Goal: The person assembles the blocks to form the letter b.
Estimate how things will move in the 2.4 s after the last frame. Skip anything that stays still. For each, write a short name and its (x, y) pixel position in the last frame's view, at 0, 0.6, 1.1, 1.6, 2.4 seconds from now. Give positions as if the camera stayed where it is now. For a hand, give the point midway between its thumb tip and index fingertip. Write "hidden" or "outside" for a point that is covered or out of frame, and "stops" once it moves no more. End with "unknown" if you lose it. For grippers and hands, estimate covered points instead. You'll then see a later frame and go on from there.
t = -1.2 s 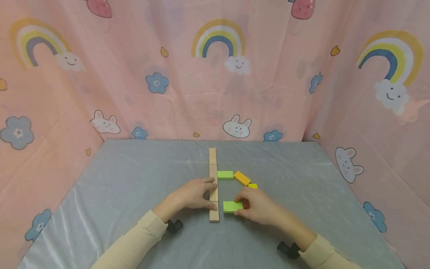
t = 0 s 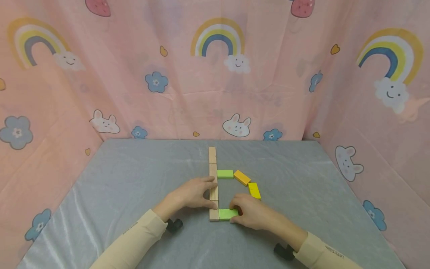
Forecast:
right hand: (235, 216) (240, 209) (250, 202) (254, 206) unknown

